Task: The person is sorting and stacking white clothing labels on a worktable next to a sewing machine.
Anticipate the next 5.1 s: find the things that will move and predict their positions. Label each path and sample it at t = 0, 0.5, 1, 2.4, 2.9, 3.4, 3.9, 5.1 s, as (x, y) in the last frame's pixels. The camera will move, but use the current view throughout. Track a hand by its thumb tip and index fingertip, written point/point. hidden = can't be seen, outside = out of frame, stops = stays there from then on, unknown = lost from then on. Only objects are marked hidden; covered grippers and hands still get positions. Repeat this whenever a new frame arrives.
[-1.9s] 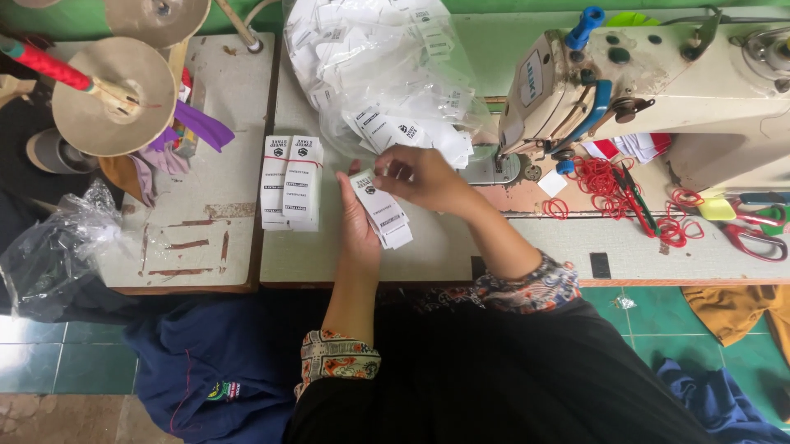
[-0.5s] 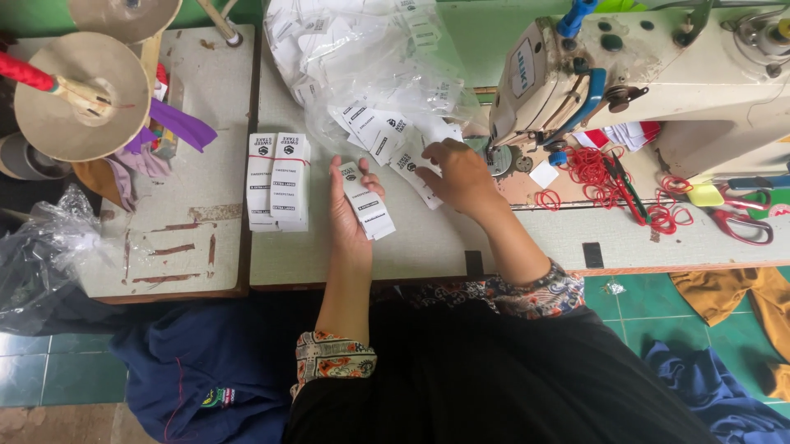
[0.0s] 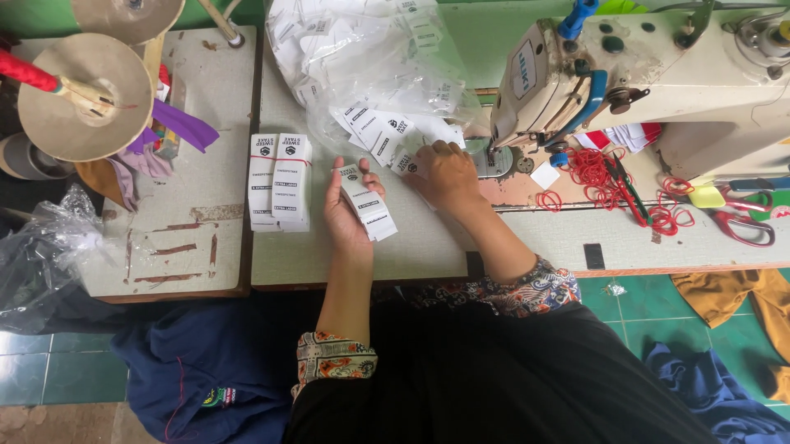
white printed clothing label: (417, 176) (387, 172) (358, 194) hidden hidden hidden hidden hidden
white printed clothing label: hidden hidden (421, 175) (424, 177) (413, 170) (372, 199) hidden hidden
right hand: (411, 176)/(420, 158) (385, 163)/(384, 138) (364, 229)/(364, 189) (416, 171)/(421, 150) (409, 156)/(408, 151) (368, 162)/(363, 151) (423, 166)/(424, 145) (423, 165)/(421, 158)

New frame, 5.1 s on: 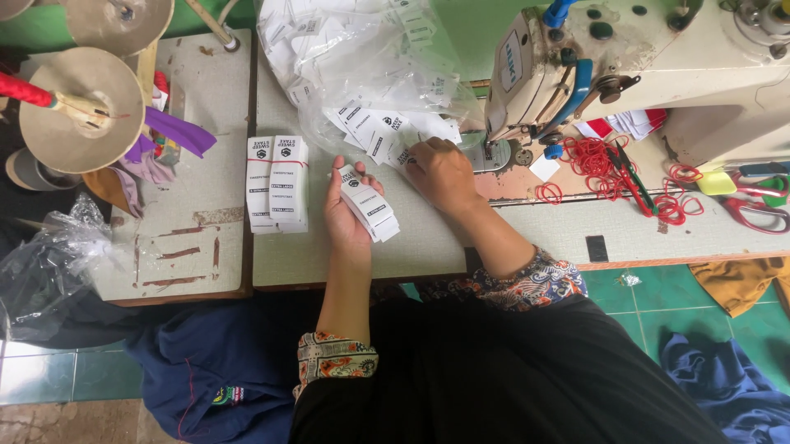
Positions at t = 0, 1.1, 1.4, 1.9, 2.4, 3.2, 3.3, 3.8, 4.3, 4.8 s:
white printed clothing label: (417, 170) (386, 177) (385, 177) (386, 182) (374, 182) (361, 199) hidden hidden hidden hidden
white printed clothing label: hidden hidden hidden hidden hidden (412, 170) (412, 170) (412, 170) (408, 175) (390, 164)
left hand: (333, 171)/(341, 158) (376, 171)/(356, 163) (375, 173)/(355, 165) (377, 172)/(358, 166) (330, 165)/(349, 151) (329, 167)/(331, 154) (332, 167)/(333, 156) (327, 168)/(336, 157) (331, 168)/(340, 156) (329, 165)/(343, 154)
right hand: (416, 163)/(414, 155) (390, 166)/(386, 169) (391, 166)/(387, 169) (391, 177)/(384, 171) (382, 171)/(371, 158) (383, 235)/(349, 194) (408, 191)/(392, 169) (410, 179)/(419, 158) (410, 179)/(415, 159) (398, 156)/(395, 152)

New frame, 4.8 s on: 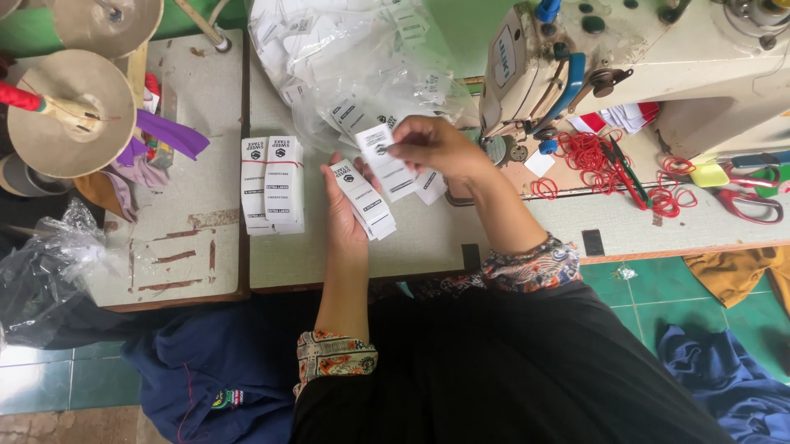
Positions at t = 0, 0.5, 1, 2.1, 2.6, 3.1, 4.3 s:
white printed clothing label: (388, 162) (366, 200) hidden hidden hidden hidden hidden
white printed clothing label: hidden (409, 173) (401, 170) (359, 188) (356, 193) hidden hidden
white printed clothing label: hidden hidden hidden hidden (406, 166) (406, 166) (392, 149)
right hand: (395, 154)/(392, 150) (411, 149)/(411, 139) (392, 174)/(399, 159) (351, 182)/(356, 186) (370, 208)/(365, 168) (422, 193)/(421, 159) (394, 156)/(400, 139)

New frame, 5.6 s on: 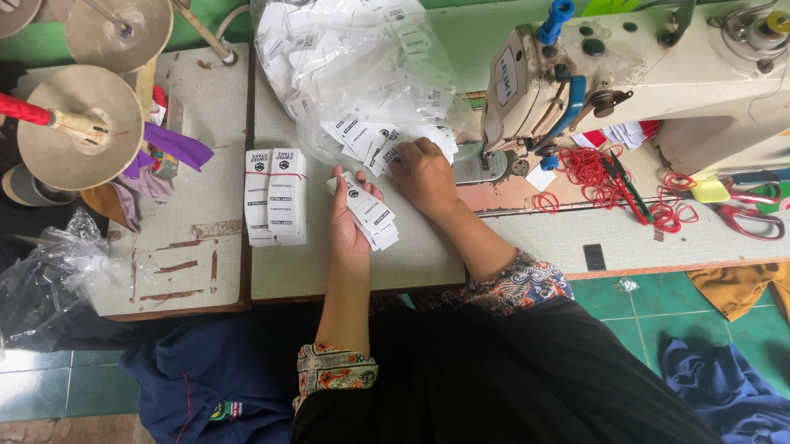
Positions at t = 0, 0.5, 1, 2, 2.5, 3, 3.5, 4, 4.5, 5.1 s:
white printed clothing label: (395, 163) (397, 159) (367, 205) (364, 211) hidden hidden hidden hidden hidden hidden
white printed clothing label: hidden hidden hidden (391, 158) (390, 162) (398, 169) (387, 191) (387, 191) (363, 199) (351, 205)
left hand: (338, 177)/(340, 165) (340, 177)/(342, 164) (343, 177)/(351, 165) (330, 181)/(338, 165) (336, 179)/(342, 165) (363, 182)/(353, 168) (372, 184)/(353, 171) (368, 184)/(351, 172) (325, 182)/(341, 166) (310, 187)/(328, 169)
right hand: (399, 164)/(403, 149) (404, 155)/(405, 154) (355, 186)/(355, 180) (402, 162)/(404, 146) (402, 159)/(401, 154) (395, 150)/(392, 151) (389, 174)/(383, 172) (393, 184)/(384, 175) (362, 198)/(356, 166) (367, 239)/(344, 206)

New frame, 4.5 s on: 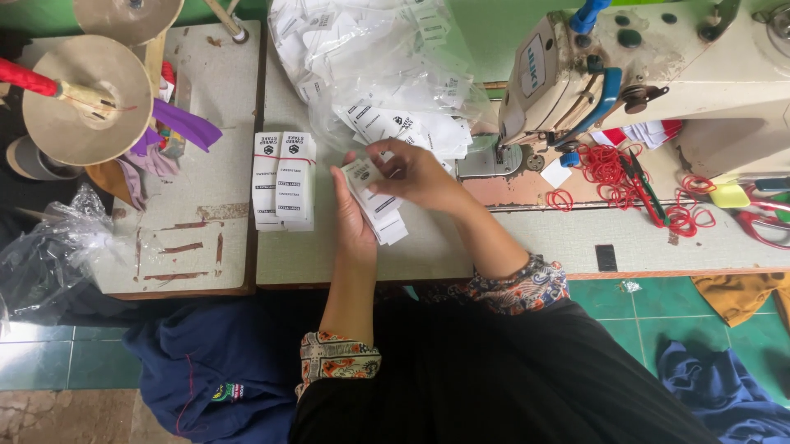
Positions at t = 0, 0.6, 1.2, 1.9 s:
stack of white clothing labels: (381, 213) (362, 195) (371, 200) (375, 207)
left hand: (333, 169)/(350, 154) (318, 174)/(337, 157) (334, 169)/(344, 157) (354, 169)/(352, 158)
right hand: (371, 188)/(366, 155) (375, 230)/(353, 195) (415, 166)/(429, 150) (419, 155)/(421, 147)

